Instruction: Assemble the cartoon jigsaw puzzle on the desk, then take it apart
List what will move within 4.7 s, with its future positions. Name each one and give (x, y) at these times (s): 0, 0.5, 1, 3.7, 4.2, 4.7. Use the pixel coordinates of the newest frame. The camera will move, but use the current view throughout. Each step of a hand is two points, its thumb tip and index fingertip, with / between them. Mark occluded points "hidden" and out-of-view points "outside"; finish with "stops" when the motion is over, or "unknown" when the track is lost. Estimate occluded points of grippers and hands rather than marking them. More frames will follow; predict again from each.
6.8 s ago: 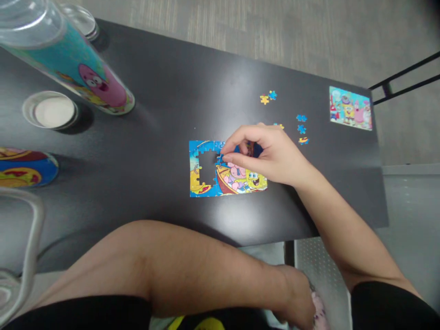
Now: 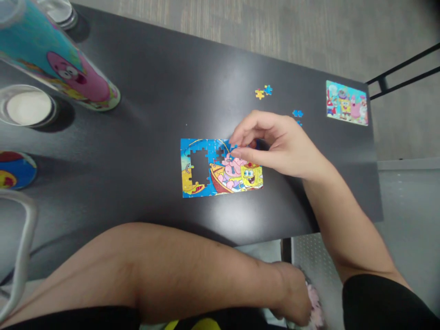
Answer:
blue puzzle piece: (232, 148) (216, 156) stops
yellow, red and blue puzzle piece: hidden (289, 138) hidden (205, 178) stops
right hand: (225, 163)/(232, 150) (219, 159)/(217, 157) (237, 118)/(244, 123) (202, 183)/(206, 182) (208, 176)/(208, 182) (275, 99)/(277, 105)

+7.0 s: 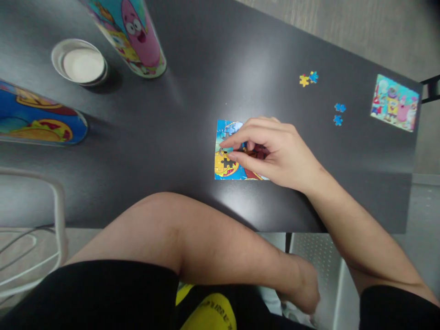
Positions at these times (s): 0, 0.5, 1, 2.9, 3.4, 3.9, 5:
yellow puzzle piece: (304, 81) (304, 81) hidden (293, 104) (261, 133) (226, 161) (225, 158)
right hand: (229, 156)/(220, 154) (233, 153)/(227, 147) (262, 114)/(255, 113) (285, 110)/(293, 104) (255, 147)/(262, 133) (221, 168)/(228, 168) (227, 151)/(223, 143)

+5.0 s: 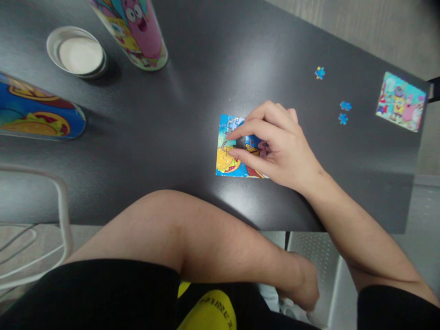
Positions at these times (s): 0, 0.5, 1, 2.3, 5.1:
blue puzzle piece with yellow tab: (320, 72) (320, 72) (320, 72) (306, 94) (239, 144)
right hand: (229, 149)/(225, 140) (241, 134)/(236, 128) (370, 59)/(359, 61) (298, 103)/(304, 98) (297, 90)/(291, 93)

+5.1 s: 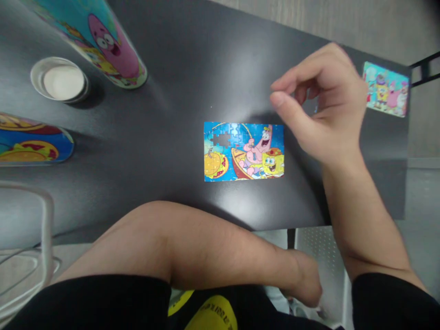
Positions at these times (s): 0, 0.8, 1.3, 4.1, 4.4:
blue puzzle piece: hidden (312, 110) (312, 110) (214, 139) (214, 139)
left hand: (289, 289)/(291, 288) (276, 285)/(274, 287) (279, 285)/(280, 293) (283, 286)/(283, 290) (279, 285)/(274, 286)
right hand: (270, 95)/(268, 97) (305, 119)/(314, 112) (302, 119)/(313, 111) (330, 100)/(330, 97) (319, 106)/(322, 102)

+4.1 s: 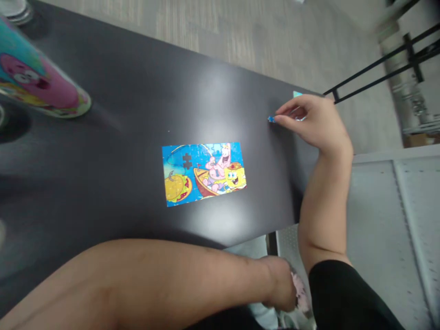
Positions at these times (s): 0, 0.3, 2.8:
blue puzzle piece: (271, 119) (269, 120) (191, 161)
right hand: (277, 120)/(276, 118) (270, 125)/(272, 122) (228, 108)/(230, 114)

